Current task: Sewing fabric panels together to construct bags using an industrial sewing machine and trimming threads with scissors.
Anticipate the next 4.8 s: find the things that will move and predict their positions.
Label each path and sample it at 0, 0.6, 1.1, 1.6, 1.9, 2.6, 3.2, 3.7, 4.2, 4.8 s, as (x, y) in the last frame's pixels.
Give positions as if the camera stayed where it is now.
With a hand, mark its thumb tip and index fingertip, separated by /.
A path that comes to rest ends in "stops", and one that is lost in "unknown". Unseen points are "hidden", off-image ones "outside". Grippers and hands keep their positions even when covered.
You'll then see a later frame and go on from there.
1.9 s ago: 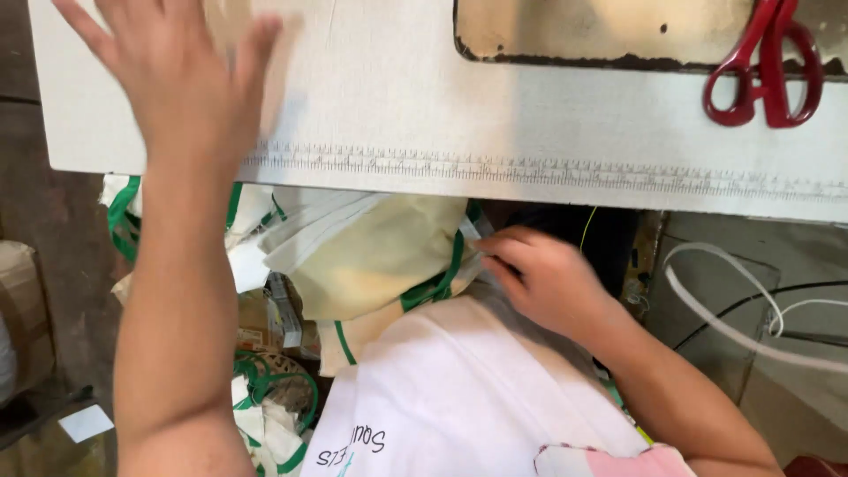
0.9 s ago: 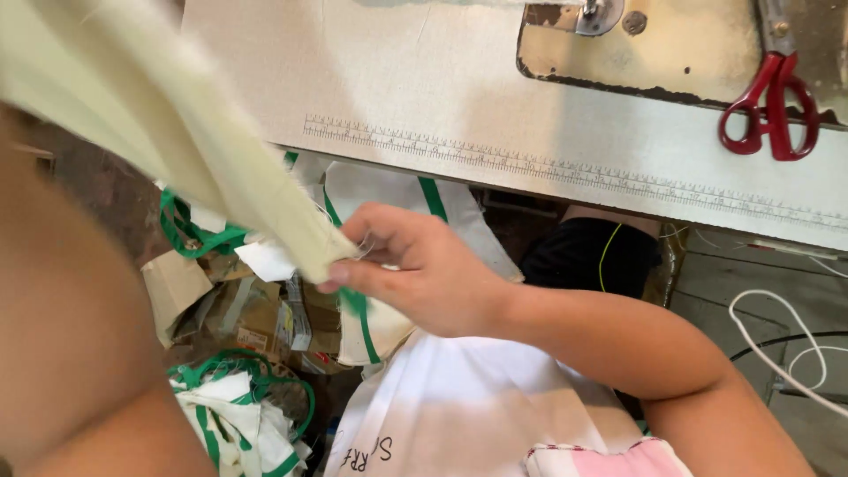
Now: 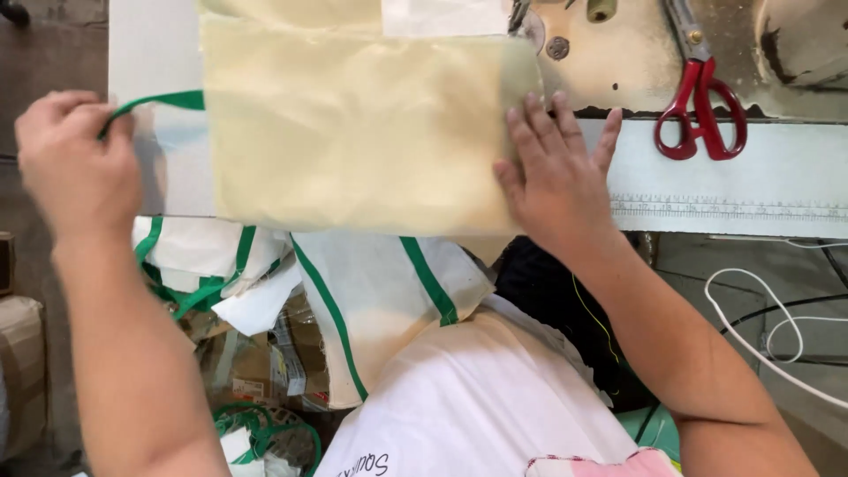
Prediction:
yellow-lined bag panel with green handle: (371, 133) (399, 161) (399, 171) (397, 174) (391, 174) (389, 147) (386, 131) (326, 185) (310, 185) (310, 185)
red-handled scissors: (698, 77) (698, 77) (701, 86) (707, 172) (663, 234) (698, 45) (716, 46) stops
white fabric pocket piece: hidden hidden hidden hidden hidden hidden hidden hidden (265, 289) (171, 358)
left hand: (116, 116)/(115, 111) (437, 111)/(408, 48) (455, 154)/(443, 82) (455, 166)/(442, 89) (456, 169)/(443, 90) (421, 109)/(369, 40) (422, 74)/(366, 5) (223, 218)/(196, 159) (281, 304)/(254, 293) (163, 337)/(157, 360)
right hand: (496, 162)/(509, 114) (499, 139)/(510, 117) (687, 142)/(729, 127) (709, 222)/(728, 230) (675, 278)/(716, 274) (653, 107)/(676, 75) (507, 99)/(519, 49) (515, 198)/(523, 162) (418, 328)/(416, 310) (384, 336)/(375, 317)

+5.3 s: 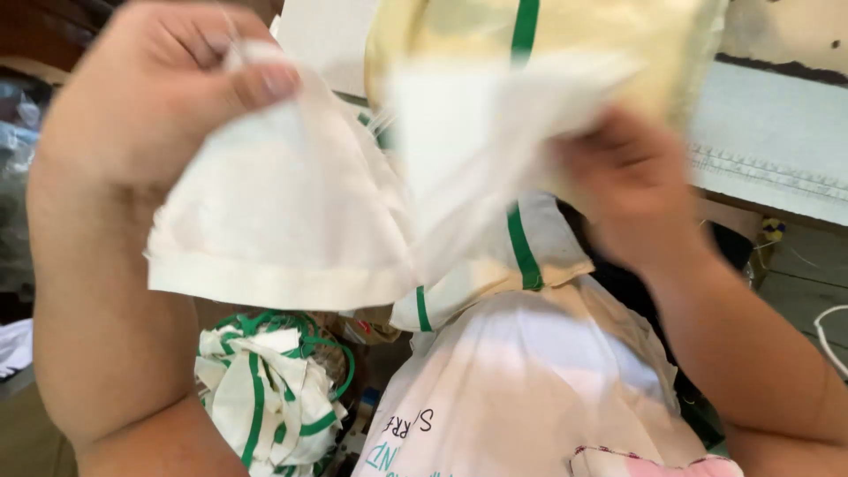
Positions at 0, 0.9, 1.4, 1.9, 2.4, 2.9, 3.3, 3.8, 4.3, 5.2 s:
white fabric pocket piece: (278, 199) hidden hidden outside (607, 116) (612, 112) (605, 99) (600, 97) (602, 91) (608, 80)
white fabric pocket piece: (484, 133) (708, 337) (691, 274) stops
right hand: (583, 165)/(601, 125) (714, 270)/(701, 260) (660, 201)/(668, 180) (729, 31)/(712, 4) (672, 128)/(651, 90) (701, 104)/(676, 44) (669, 110)/(672, 54) (664, 128)/(677, 51) (652, 111)/(680, 39) (669, 87)/(698, 43)

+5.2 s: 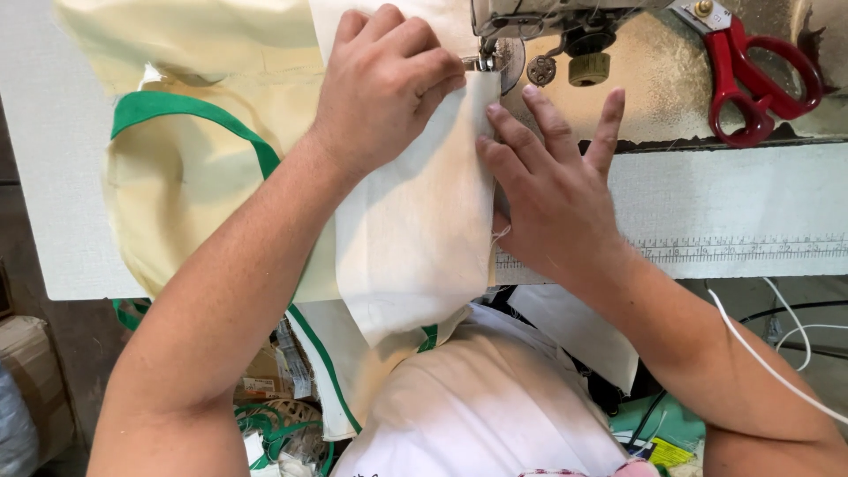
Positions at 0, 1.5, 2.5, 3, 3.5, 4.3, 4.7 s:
white fabric pocket piece: (417, 205) (421, 215) (436, 224) (429, 277) (429, 249) (424, 214) (413, 208)
left hand: (465, 66)/(449, 74) (500, 156)/(499, 93) (386, 291)/(401, 273) (419, 423)/(446, 387) (482, 355)/(468, 305) (480, 168)/(471, 82) (492, 182)/(486, 87)
right hand: (480, 193)/(488, 148) outside/(842, 206) (476, 340)/(464, 329) (482, 420)/(453, 402) (492, 381)/(475, 359) (495, 301)/(473, 291) (485, 282)/(466, 267)

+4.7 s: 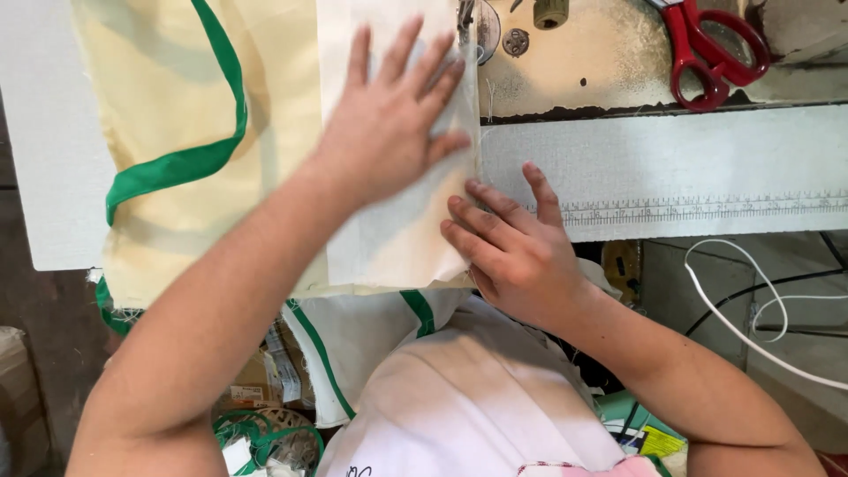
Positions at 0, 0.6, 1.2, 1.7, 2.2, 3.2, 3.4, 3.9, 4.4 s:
yellow-lined bag panel with green handle: (225, 133) (244, 181) (241, 159) (232, 134) (227, 145) (232, 113) (225, 93) (228, 113) (224, 98)
white fabric pocket piece: (398, 172) (422, 146) (405, 146) (400, 131) (399, 125) (396, 103) (395, 86) (395, 95) (393, 76)
left hand: (473, 149)/(465, 58) (444, 236)/(452, 228) (470, 164)/(469, 115) (471, 151)/(471, 84) (446, 244)/(438, 228) (467, 178)/(461, 116) (466, 156)/(464, 82) (451, 188)/(442, 180) (455, 178)/(446, 115)
right hand: (468, 239)/(449, 227) (509, 246)/(497, 239) (489, 266)/(475, 262) (501, 141)/(502, 127) unknown

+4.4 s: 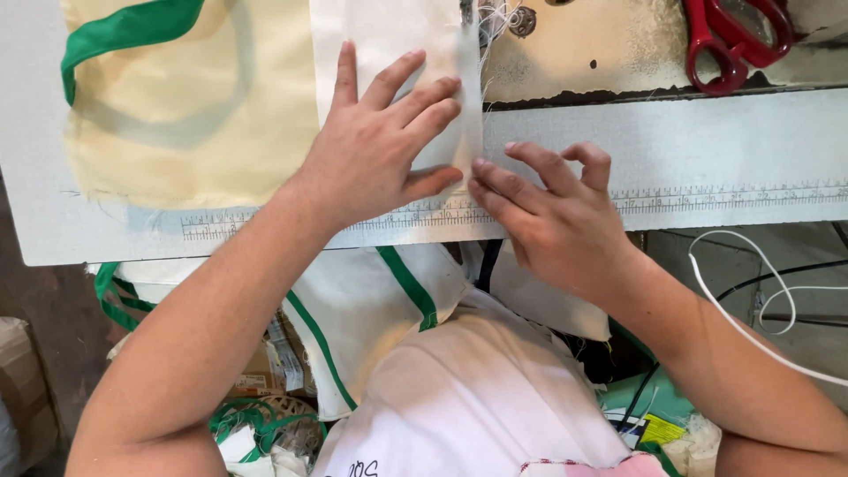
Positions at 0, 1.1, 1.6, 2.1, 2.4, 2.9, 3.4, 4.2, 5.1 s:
yellow-lined bag panel with green handle: (219, 93) (180, 20) hidden hidden hidden hidden (190, 12) stops
yellow-lined bag panel with green handle: (364, 307) (364, 307) (364, 307) (364, 307) (346, 307) outside (275, 234) (313, 157) (313, 149)
white fabric pocket piece: (395, 66) (446, 34) hidden hidden hidden hidden outside stops
left hand: (460, 174)/(451, 108) (451, 31)/outside unknown
right hand: (504, 198)/(473, 184) (724, 49)/(705, 33) outside/(830, 168) (498, 305)/(481, 268) (425, 329)/(424, 320) outside/(144, 476) (420, 360)/(408, 329) (426, 214)/(457, 102) (471, 80)/(483, 18)

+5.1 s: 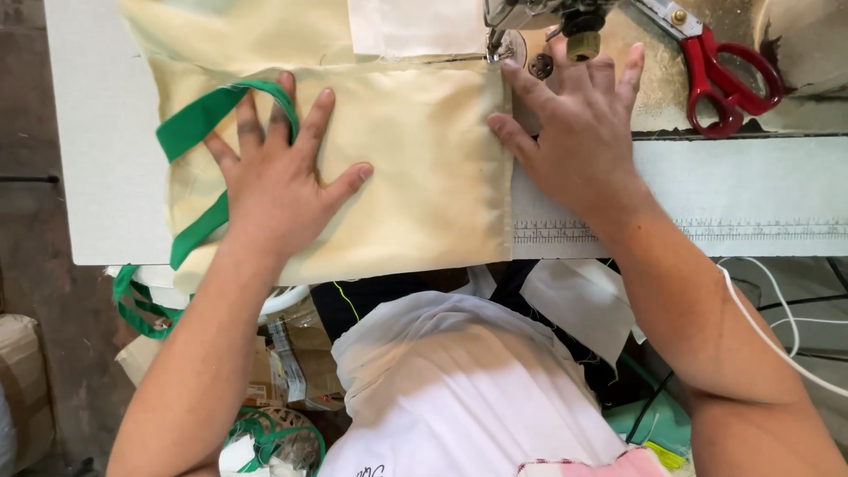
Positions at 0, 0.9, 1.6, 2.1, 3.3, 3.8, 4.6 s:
white fabric pocket piece: (580, 305) (554, 311) (510, 309) (512, 303) (451, 200) (432, 194) (433, 192)
right hand: (492, 119)/(505, 65) (586, 302)/(591, 299) (585, 269)/(577, 262) (560, 293)/(564, 278) (514, 190)/(507, 194) (511, 221)/(489, 188) (510, 223)/(487, 174)

